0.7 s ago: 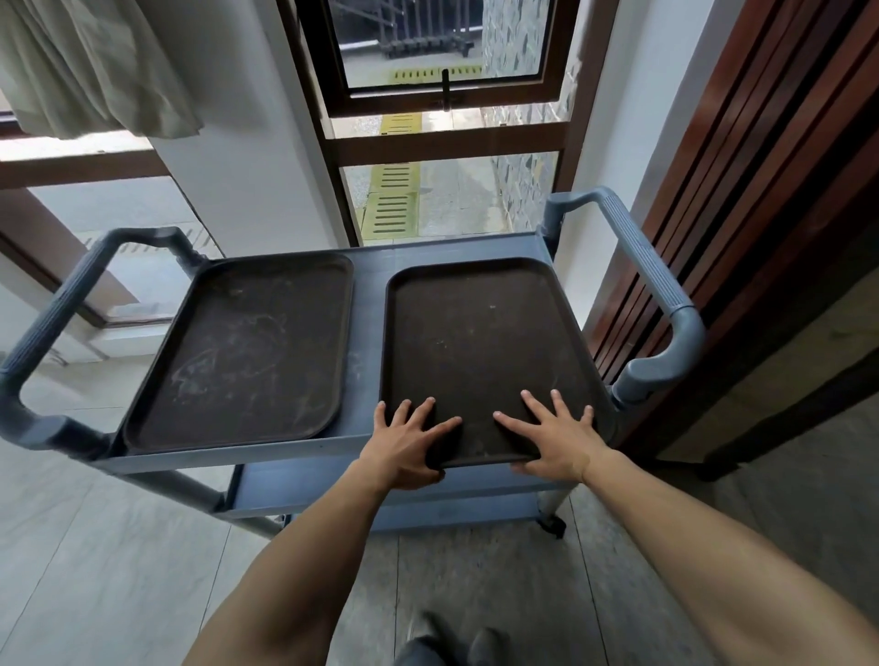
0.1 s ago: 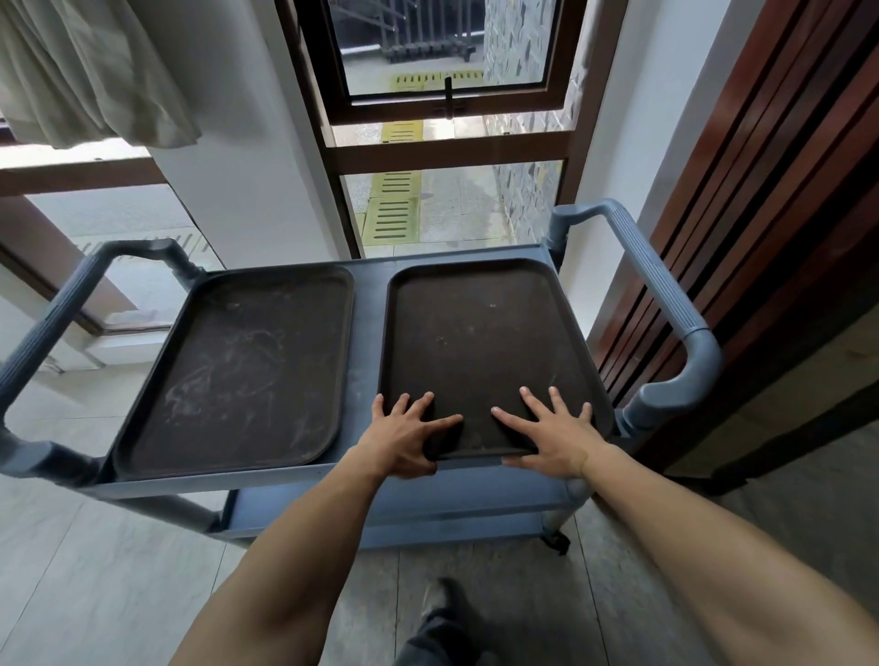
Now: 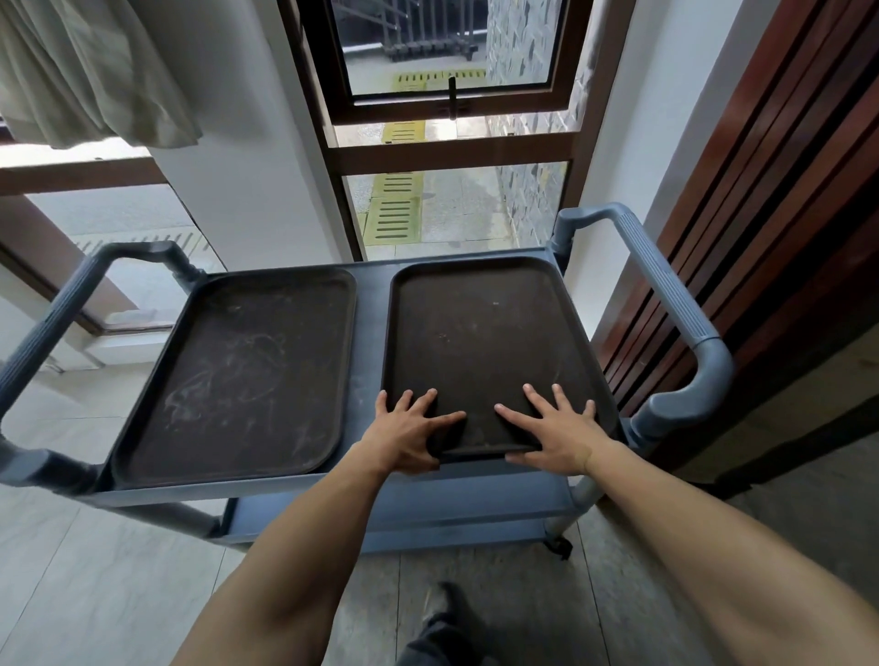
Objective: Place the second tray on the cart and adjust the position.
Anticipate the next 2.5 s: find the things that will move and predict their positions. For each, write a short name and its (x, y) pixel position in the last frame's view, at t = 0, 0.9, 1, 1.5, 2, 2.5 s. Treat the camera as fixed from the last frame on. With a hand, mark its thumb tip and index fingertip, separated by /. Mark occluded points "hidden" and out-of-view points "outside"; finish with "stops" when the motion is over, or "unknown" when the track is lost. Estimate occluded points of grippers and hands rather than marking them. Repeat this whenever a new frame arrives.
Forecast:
dark brown serving tray: (489, 350) (487, 329) (488, 330) (489, 331) (491, 343) (491, 352)
left hand: (439, 461)/(462, 407) (445, 440)/(460, 393) (449, 440)/(459, 395) (473, 478)/(466, 406) (450, 505)/(469, 421) (443, 530)/(466, 437)
right hand: (506, 456)/(497, 403) (506, 435)/(499, 386) (507, 438)/(502, 388) (532, 478)/(511, 404) (537, 487)/(513, 418) (539, 515)/(521, 431)

